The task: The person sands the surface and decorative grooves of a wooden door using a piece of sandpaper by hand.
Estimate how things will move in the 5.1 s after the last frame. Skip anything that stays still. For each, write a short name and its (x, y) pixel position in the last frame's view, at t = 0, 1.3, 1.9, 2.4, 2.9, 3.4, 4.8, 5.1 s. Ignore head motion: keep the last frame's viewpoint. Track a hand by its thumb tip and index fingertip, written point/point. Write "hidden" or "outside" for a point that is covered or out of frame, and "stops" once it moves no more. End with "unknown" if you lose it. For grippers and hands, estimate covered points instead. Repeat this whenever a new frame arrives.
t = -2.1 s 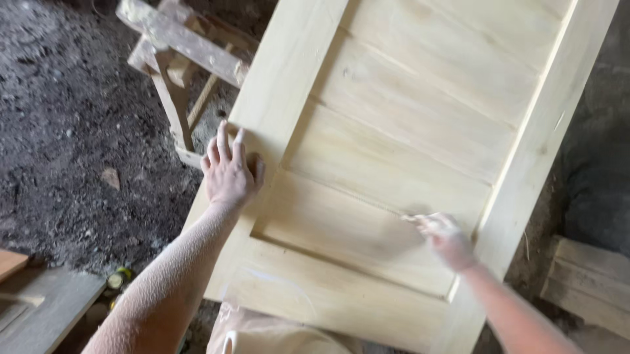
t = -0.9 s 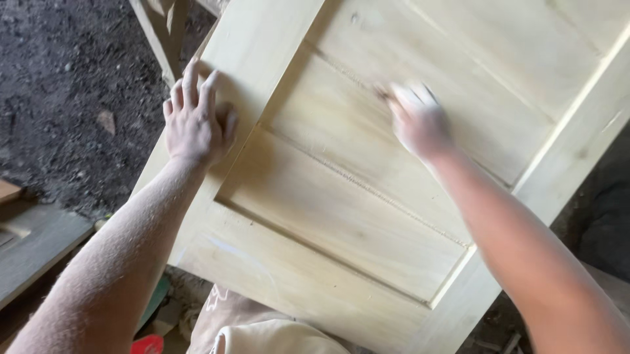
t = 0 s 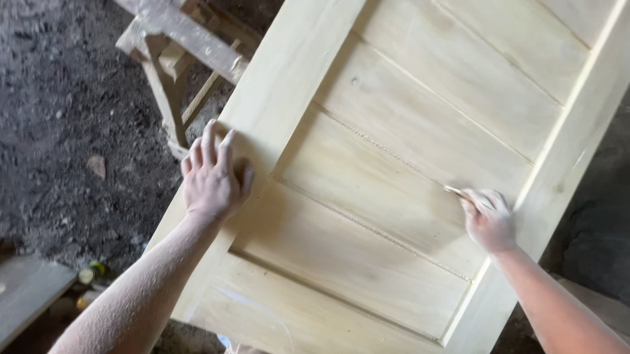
folded brown sandpaper: (457, 193) (366, 124) (402, 155) (435, 175) (430, 170) (425, 165) (342, 25) (430, 95)
left hand: (247, 168)/(228, 130) (252, 161)/(234, 127) (333, 230)/(303, 202) (348, 221)/(320, 195) (354, 220)/(325, 192) (357, 218)/(327, 190) (357, 196)/(312, 209) (358, 195)/(312, 206)
right hand: (455, 191)/(455, 183) (374, 136)/(371, 126) (415, 165)/(414, 156) (438, 179)/(437, 170) unknown

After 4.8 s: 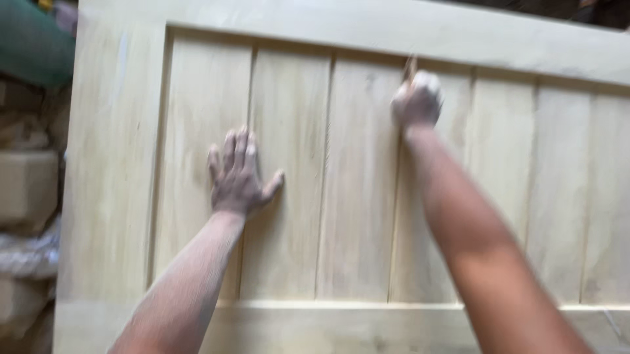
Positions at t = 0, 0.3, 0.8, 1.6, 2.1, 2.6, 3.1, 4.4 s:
folded brown sandpaper: (411, 69) (400, 186) (405, 91) (401, 112) (396, 253) (430, 245) (462, 238) (454, 216)
left hand: (279, 174)/(248, 136) (281, 174)/(251, 134) (280, 172)/(251, 135) (276, 170)/(246, 133) (278, 169)/(249, 132) (271, 171)/(243, 135) (278, 163)/(246, 131) (300, 171)/(270, 143)
right hand: (401, 83)/(406, 77) (398, 191)/(401, 194) (400, 100)/(405, 99) (392, 113)/(405, 109) (389, 248)/(394, 237) unknown

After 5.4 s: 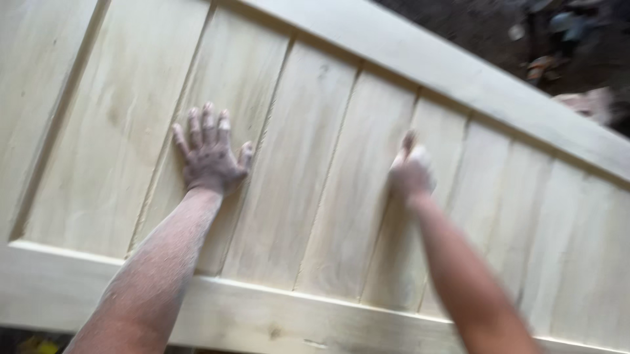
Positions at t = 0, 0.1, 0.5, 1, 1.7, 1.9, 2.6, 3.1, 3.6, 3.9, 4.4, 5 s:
folded brown sandpaper: (408, 144) (423, 98) (379, 251) (424, 93) (412, 130) (423, 97) (429, 247) (473, 117) (424, 255) (452, 168) (433, 242) (476, 119)
left hand: (244, 145)/(220, 111) (243, 146)/(218, 113) (244, 144)/(222, 110) (239, 146)/(214, 112) (243, 143)/(218, 109) (240, 143)/(216, 109) (236, 143)/(212, 107) (231, 143)/(203, 109) (273, 161)/(245, 131) (307, 183)/(292, 151) (311, 179)/(300, 150) (303, 186)/(294, 155)
right hand: (402, 141)/(411, 149) (409, 105)/(419, 112) (373, 249)/(378, 253) (413, 99)/(420, 108) (402, 132)/(412, 140) (407, 105)/(417, 111) (426, 250)/(433, 257) (462, 122)/(468, 128) (417, 263)/(424, 267) (448, 172)/(456, 177) (427, 243)/(432, 239) (466, 124)/(473, 129)

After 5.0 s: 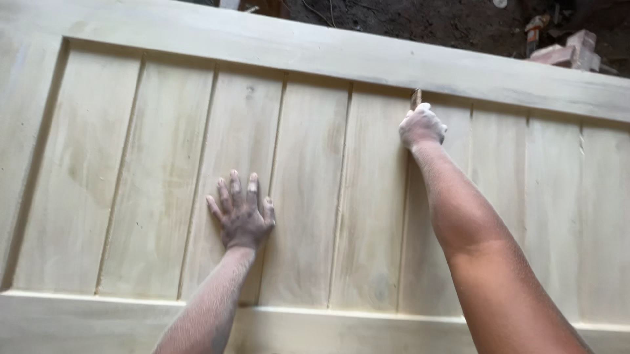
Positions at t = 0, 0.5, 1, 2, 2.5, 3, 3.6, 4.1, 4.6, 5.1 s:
folded brown sandpaper: (416, 100) (410, 217) (412, 149) (409, 230) (472, 244) (470, 115) (464, 204) (467, 197) (469, 128) (464, 264)
left hand: (266, 202)/(252, 176) (273, 198)/(258, 171) (271, 196)/(255, 170) (274, 187)/(258, 161) (271, 195)/(255, 169) (254, 201)/(235, 177) (297, 199)/(269, 183) (299, 198)/(278, 181) stops
right hand: (407, 108)/(419, 111) (404, 223)/(415, 222) (404, 157)/(418, 158) (402, 238)/(414, 241) (467, 251)/(476, 254) (460, 121)/(472, 123) (458, 212)/(469, 214) (461, 208)/(473, 200) (461, 137)/(473, 141) (455, 264)/(466, 263)

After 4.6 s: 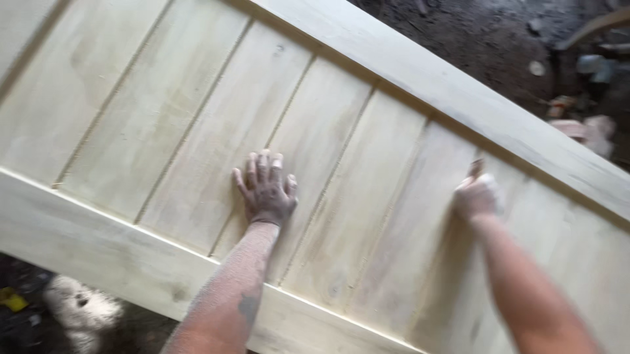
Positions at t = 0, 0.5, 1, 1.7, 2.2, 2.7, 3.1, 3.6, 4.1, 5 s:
folded brown sandpaper: (476, 169) (425, 297) (483, 160) (485, 152) (422, 293) (420, 288) (409, 296) (398, 279) (469, 158) (436, 322)
left hand: (290, 177)/(277, 154) (290, 178)/(277, 155) (282, 181)/(271, 158) (273, 185)/(260, 162) (281, 179)/(267, 154) (310, 205)/(297, 176) (409, 305)/(398, 276) (401, 283)/(393, 279) (471, 162)/(462, 162) (439, 324)/(430, 322)
right hand: (466, 175)/(475, 183) (416, 294)/(426, 297) (467, 165)/(480, 165) (470, 161)/(473, 169) (417, 292)/(425, 292) (412, 292)/(421, 294) (439, 352)/(436, 337) (579, 335)/(583, 334) (566, 309)/(599, 315) (561, 292)/(588, 297)

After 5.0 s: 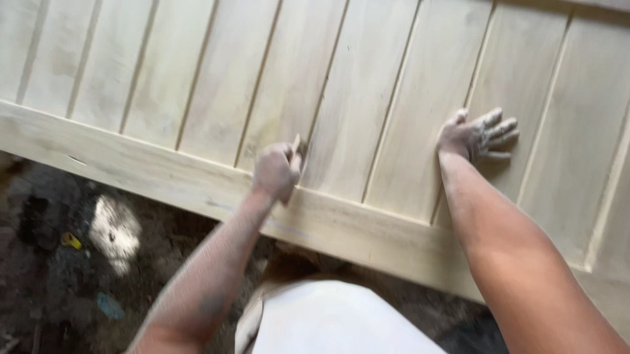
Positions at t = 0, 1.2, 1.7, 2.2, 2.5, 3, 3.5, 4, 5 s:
folded brown sandpaper: (296, 155) (317, 149) (306, 161) (310, 150) (310, 146) (308, 156) (314, 139) stops
left hand: (294, 153)/(293, 158) (319, 155)/(316, 154) (308, 162)/(308, 168) (311, 159)/(308, 164) (309, 159)/(306, 162) (312, 161)/(308, 160) (313, 152)/(309, 152) (312, 157)/(308, 161) (312, 156)/(309, 155)

